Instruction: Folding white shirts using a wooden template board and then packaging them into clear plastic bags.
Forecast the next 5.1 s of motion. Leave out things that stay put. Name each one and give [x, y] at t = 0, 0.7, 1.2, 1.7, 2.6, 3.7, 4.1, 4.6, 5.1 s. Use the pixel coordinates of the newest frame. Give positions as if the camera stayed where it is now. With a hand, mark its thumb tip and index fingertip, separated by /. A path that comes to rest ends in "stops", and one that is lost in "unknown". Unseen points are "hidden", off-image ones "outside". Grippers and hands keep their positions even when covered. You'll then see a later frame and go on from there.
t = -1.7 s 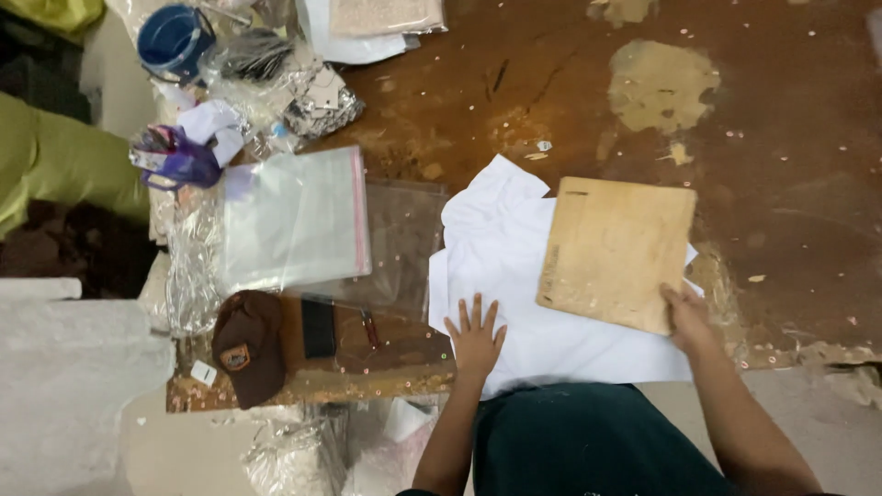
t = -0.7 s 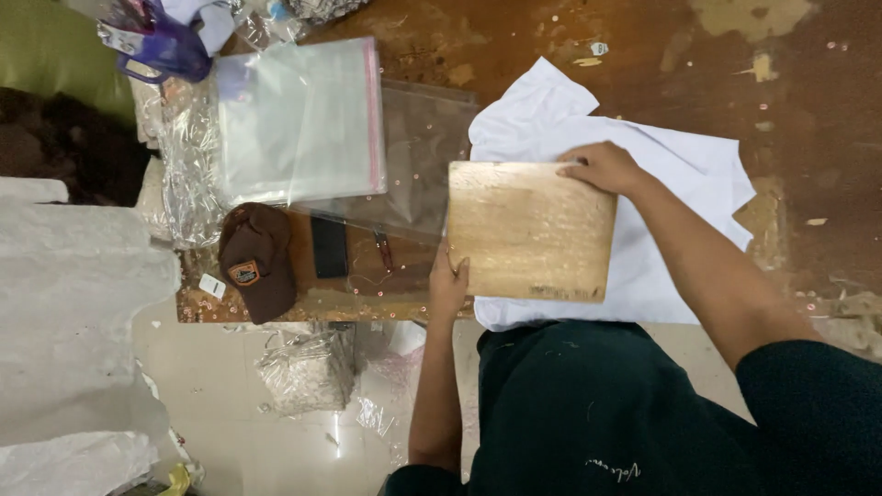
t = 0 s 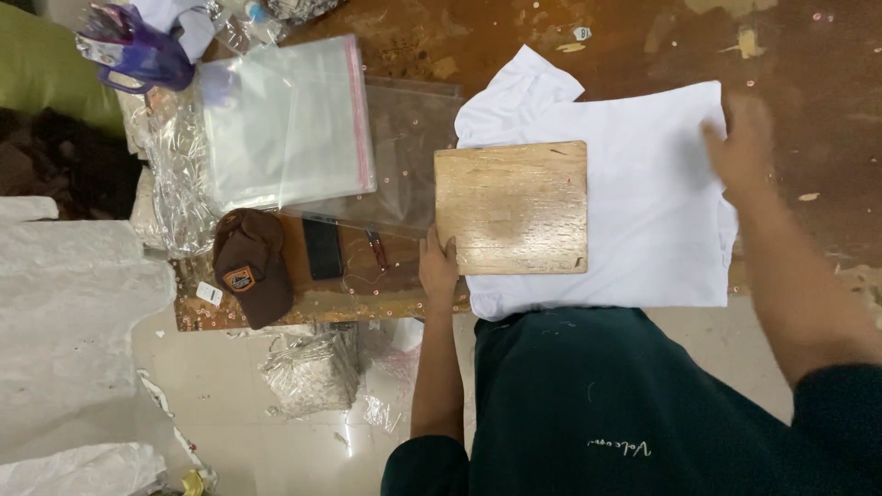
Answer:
white short-sleeved shirt: [604, 200] [604, 200] [623, 171] [663, 148] [637, 152] [606, 169] [605, 196] [612, 194] [590, 198]
left hand: [450, 237]/[433, 225] [458, 290]/[460, 298] [519, 313]/[510, 301] [499, 240]/[503, 217] [529, 240]/[527, 220] [511, 187]/[521, 176] [520, 195]/[511, 196] [573, 198]/[564, 160] [714, 248]/[715, 240]
right hand: [707, 123]/[722, 113] [727, 287]/[743, 299] [695, 288]/[684, 299] [716, 245]/[706, 237] [719, 219]/[728, 210] [689, 146]/[691, 137] [692, 168]/[711, 154] [716, 155]/[733, 129] [707, 133]/[716, 116]

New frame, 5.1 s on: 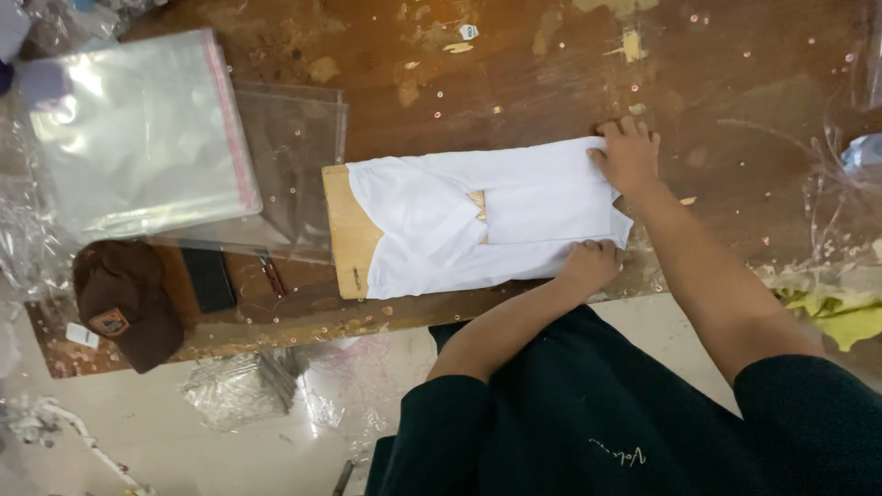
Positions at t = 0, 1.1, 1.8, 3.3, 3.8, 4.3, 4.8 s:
wooden template board: [350, 234] [319, 247] [463, 256] [496, 260] [543, 296] [554, 283] [689, 214]
white short-sleeved shirt: [489, 216] [375, 246] [410, 206] [444, 211] [474, 218] [472, 206] [469, 204]
left hand: [606, 262]/[607, 255] [344, 321]/[341, 319] [350, 297]/[351, 294] [399, 233]/[396, 215] [417, 221]/[409, 202] [416, 213]/[408, 192] [413, 249]/[398, 240]
right hand: [594, 151]/[603, 132] [362, 171]/[339, 156] [489, 178]/[481, 160] [500, 272]/[499, 269] [576, 333]/[571, 329] [574, 324]/[579, 317] [704, 294]/[728, 297]

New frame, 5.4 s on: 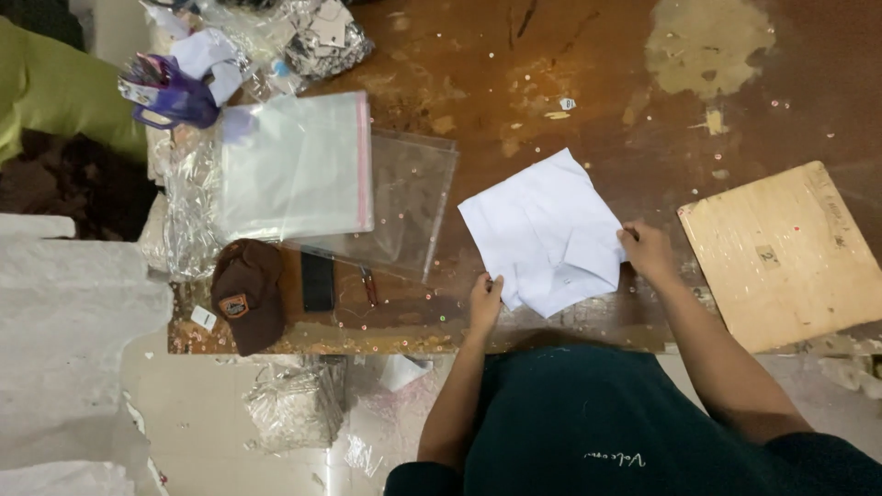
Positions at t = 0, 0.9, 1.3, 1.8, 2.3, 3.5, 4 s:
white short-sleeved shirt: [543, 231] [557, 274] [570, 269] [564, 282] [566, 276] [668, 319] [634, 311]
clear plastic bag: [400, 204] [400, 204] [400, 204] [403, 199] [397, 197] [500, 235] [494, 224]
left hand: [500, 275]/[495, 275] [517, 300]/[504, 296] [575, 300]/[576, 268] [420, 249]/[410, 244] [394, 239]/[392, 244] [577, 297]/[576, 268] [566, 266]/[572, 261]
right hand: [622, 230]/[625, 227] [603, 280]/[610, 272] [570, 267]/[569, 267] [572, 285]/[578, 289] [575, 281]/[581, 286] [670, 335]/[676, 335] [638, 334]/[644, 320]

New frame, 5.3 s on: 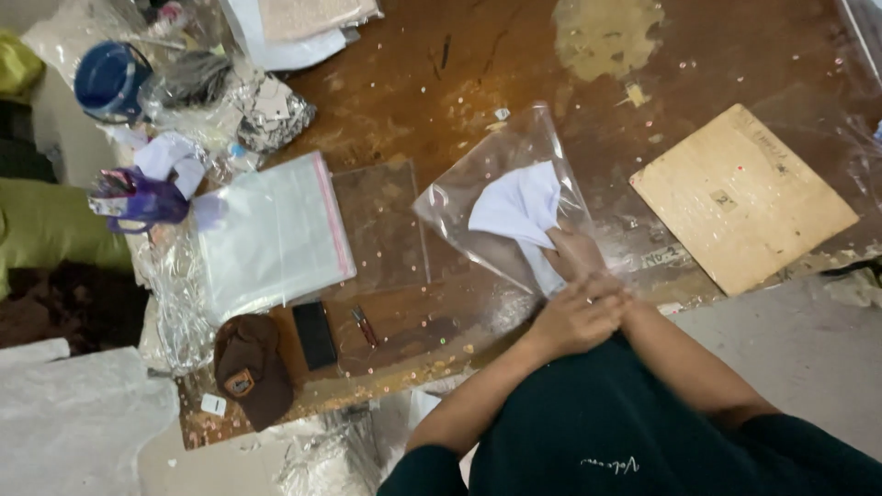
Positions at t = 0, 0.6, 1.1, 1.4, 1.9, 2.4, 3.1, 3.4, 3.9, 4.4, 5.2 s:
white short-sleeved shirt: [524, 214] [529, 225] [534, 241] [555, 214] [552, 221] [545, 199] [542, 207] stops
clear plastic bag: [510, 207] [529, 230] [534, 238] [555, 216] [555, 222] [546, 208] [541, 216] [542, 216] [545, 217] [547, 221] [544, 208]
left hand: [620, 324]/[631, 310] [593, 299]/[590, 277] [514, 286]/[494, 284] [580, 248]/[560, 208] [553, 316]/[510, 281] [517, 299]/[507, 289] [513, 297]/[513, 298] [516, 297]/[520, 302] [514, 299]/[519, 301] [486, 293]/[486, 288] [503, 304]/[500, 303]
right hand: [541, 245]/[548, 237] [549, 269]/[548, 234] [567, 278]/[584, 242] [562, 261]/[553, 251] [598, 296]/[602, 286] [563, 309]/[561, 292] [524, 324]/[526, 318] [527, 325]/[530, 320] [561, 319]/[560, 309] [825, 256]/[837, 242] [631, 263]/[631, 262]

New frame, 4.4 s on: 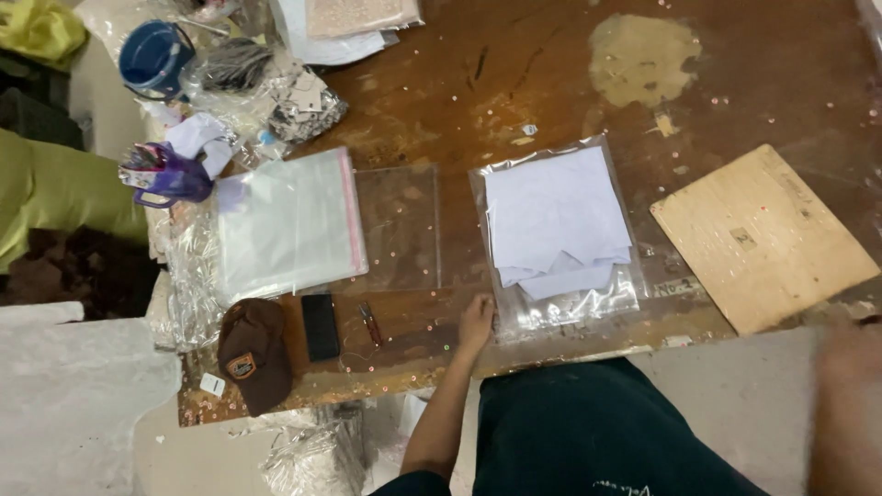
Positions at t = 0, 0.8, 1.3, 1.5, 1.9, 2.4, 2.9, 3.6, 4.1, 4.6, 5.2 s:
white short-sleeved shirt: [557, 220] [557, 220] [557, 220] [557, 220] [557, 220] [524, 281] [501, 313] hidden hidden hidden hidden
clear plastic bag: [558, 237] [555, 224] [553, 218] [553, 222] [552, 223] [527, 282] [503, 312] hidden hidden hidden hidden
left hand: [490, 301]/[490, 297] [506, 314]/[503, 313] [501, 292]/[497, 289] [515, 294]/[517, 277] [529, 318]/[525, 289] [573, 363]/[591, 357] [566, 357]/[581, 353] [564, 335]/[577, 323] [579, 333]/[578, 316] [598, 336]/[593, 313] [597, 472]/[621, 449]
right hand: [830, 300]/[844, 287] [637, 288]/[637, 287] [623, 264]/[632, 258] [565, 295]/[561, 289] [601, 306]/[601, 270] [551, 254]/[550, 230] [480, 290]/[466, 277] [656, 107]/[656, 120] [576, 291]/[572, 290] [604, 310]/[595, 304] [601, 457]/[604, 437]

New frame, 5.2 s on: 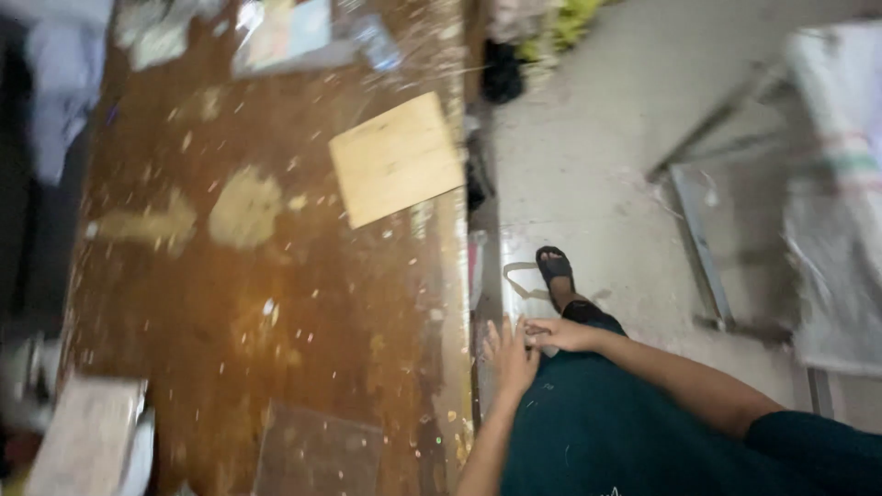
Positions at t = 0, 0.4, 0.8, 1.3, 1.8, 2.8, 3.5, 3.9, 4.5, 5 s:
white short-sleeved shirt: hidden outside outside outside outside [601, 282] [437, 148] [388, 259] [369, 273] [382, 271]
left hand: [535, 346]/[519, 317] [712, 286]/[710, 258] outside outside outside [581, 340]/[581, 344] [443, 284]/[452, 283] [429, 385]/[432, 387] [406, 369]/[385, 374] [429, 393]/[428, 412]
right hand: [525, 336]/[520, 324] [700, 271]/[689, 263] outside outside outside [698, 260]/[707, 265] [358, 119]/[337, 113] [328, 333]/[295, 338] [387, 299]/[367, 285] [459, 329]/[444, 326]

